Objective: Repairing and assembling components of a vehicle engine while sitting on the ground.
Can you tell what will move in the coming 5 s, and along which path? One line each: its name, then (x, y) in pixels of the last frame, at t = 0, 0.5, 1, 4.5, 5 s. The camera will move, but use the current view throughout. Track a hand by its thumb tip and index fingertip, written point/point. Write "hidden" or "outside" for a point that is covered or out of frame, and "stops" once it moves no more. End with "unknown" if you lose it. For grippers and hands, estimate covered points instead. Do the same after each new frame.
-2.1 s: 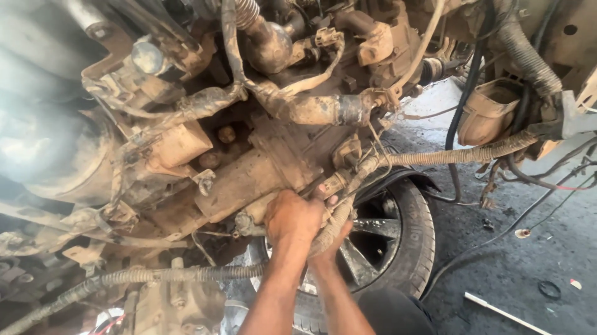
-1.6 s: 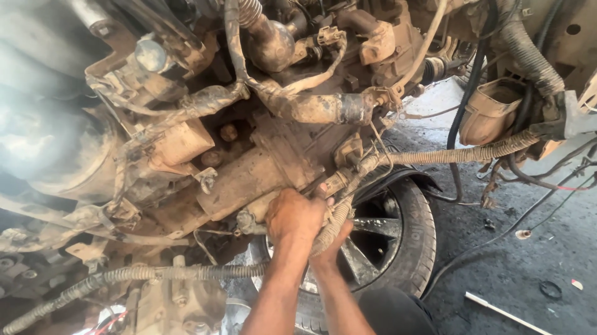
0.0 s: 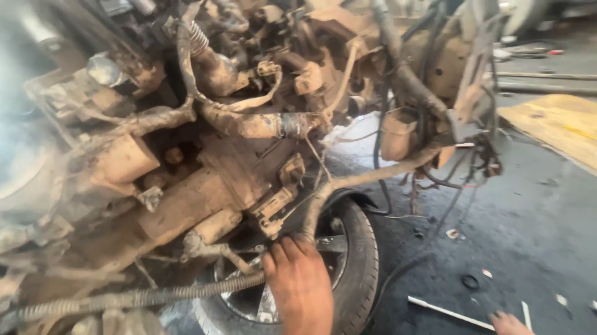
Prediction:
T-handle socket wrench: (462, 316) (462, 316) (444, 240) (177, 307) (242, 292)
corrugated wiring harness: (300, 244) (302, 243) (296, 241) (282, 237) (282, 237)
left hand: (306, 249)/(295, 245) (331, 256)/(300, 224) (311, 243)/(297, 220) (358, 285)/(364, 283) (353, 282)/(361, 278)

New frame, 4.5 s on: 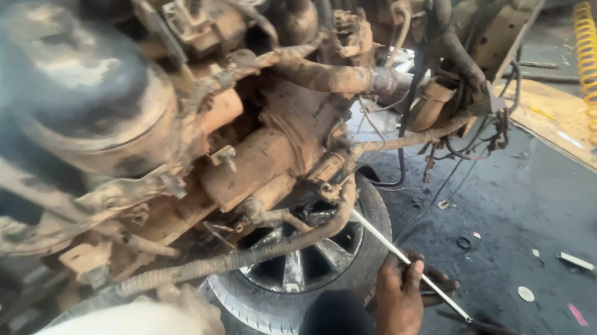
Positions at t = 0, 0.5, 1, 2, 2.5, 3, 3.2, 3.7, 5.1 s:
T-handle socket wrench: (406, 261) (410, 262) (414, 257) (416, 255) (412, 252) (422, 258) (421, 258) (429, 265) (441, 265)
left hand: (420, 259)/(419, 258) (415, 256)/(419, 253) (417, 248)/(417, 244) (424, 250)/(413, 235) (437, 257)/(414, 234) (450, 260)/(429, 243) (451, 267)/(435, 250) (458, 271)/(440, 257) (468, 279)/(451, 267)

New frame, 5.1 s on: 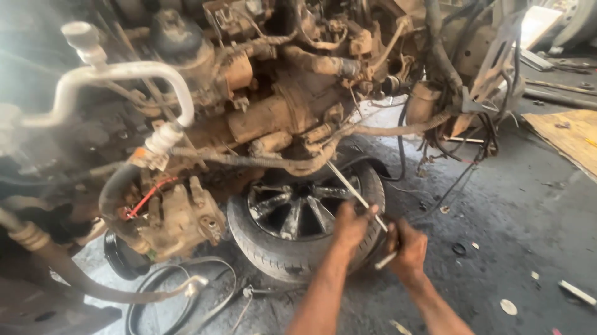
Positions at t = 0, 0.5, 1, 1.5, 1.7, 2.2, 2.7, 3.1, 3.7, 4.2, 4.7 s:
T-handle socket wrench: (359, 197) (350, 209) (353, 200) (355, 197) (353, 197) (353, 194) (356, 198) (355, 195) (357, 196) (361, 202) (360, 209)
left hand: (376, 209)/(370, 203) (360, 215)/(350, 201) (366, 206)/(363, 196) (368, 203)/(367, 193) (365, 202)/(361, 191) (359, 196)/(356, 185) (366, 204)/(362, 193) (366, 202)/(360, 191) (367, 202)/(360, 190) (365, 204)/(360, 193) (369, 209)/(367, 202)
right hand: (388, 224)/(386, 219) (370, 252)/(370, 238) (378, 244)/(381, 223) (382, 242)/(383, 220) (376, 239)/(376, 226) (376, 240)/(376, 218) (386, 249)/(385, 222) (390, 247)/(385, 220) (386, 246)/(384, 221) (387, 239)/(393, 221) (388, 265)/(396, 251)

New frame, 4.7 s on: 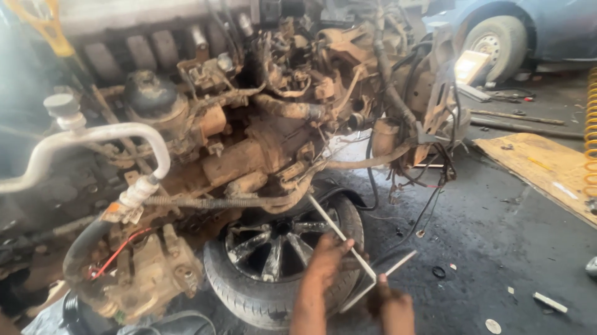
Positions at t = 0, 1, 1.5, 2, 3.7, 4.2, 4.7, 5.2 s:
T-handle socket wrench: (343, 238) (344, 238) (344, 240) (355, 248) hidden hidden hidden hidden
AC compressor with attached hose and silver pipe: (149, 273) (149, 273) (149, 273) (149, 273) (149, 273) (149, 273) (149, 273) (138, 290)
left hand: (351, 238)/(349, 231) (346, 232)/(343, 225) (344, 234)/(334, 222) (353, 235)/(346, 224) (402, 249)/(388, 244) (42, 239)/(27, 197) outside/(28, 195) outside
right hand: (378, 292)/(383, 276) (382, 289)/(387, 283) (397, 283)/(394, 297) unknown

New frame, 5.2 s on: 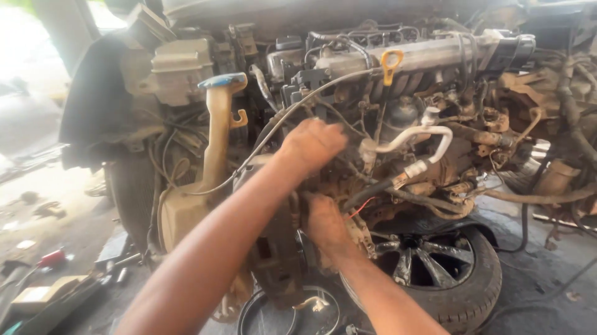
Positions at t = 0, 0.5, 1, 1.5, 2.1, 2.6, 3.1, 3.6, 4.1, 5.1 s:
AC compressor with attached hose and silver pipe: (343, 237) (330, 234) (329, 233) (334, 228) (335, 237) (331, 230) stops
left hand: (329, 143)/(330, 141) (318, 143)/(322, 144) (313, 142)/(319, 141) (310, 141)/(318, 141) (312, 146)/(318, 145) stops
right hand: (306, 208)/(299, 195) (297, 198)/(291, 186) (301, 204)/(293, 191) (306, 186)/(314, 187) (312, 199)/(324, 192) (309, 196)/(318, 190) (310, 192)/(319, 195) (310, 196)/(314, 185) (315, 196)/(315, 188) (314, 195)/(322, 192)

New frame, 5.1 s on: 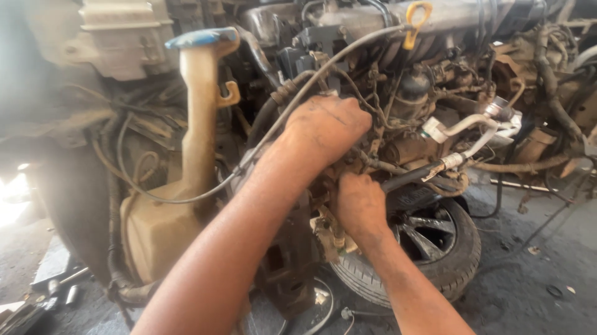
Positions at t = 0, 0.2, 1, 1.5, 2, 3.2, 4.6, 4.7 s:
AC compressor with attached hose and silver pipe: (336, 225) (338, 222) (341, 222) (344, 225) (359, 229) (364, 229) (350, 225) (349, 226)
left hand: (343, 133)/(348, 132) (338, 141)/(348, 134) (335, 133)/(342, 131) (339, 146)/(351, 136) (333, 211)/(328, 202) (338, 207)/(330, 198) (325, 160)/(309, 141) (323, 161)/(309, 142)
right hand: (333, 190)/(342, 185) (335, 191)/(341, 180) (334, 193)/(345, 182) (350, 197)/(345, 178) (362, 194)/(363, 183) (356, 191)/(352, 184) (335, 190)/(344, 191) (334, 189)/(343, 191)

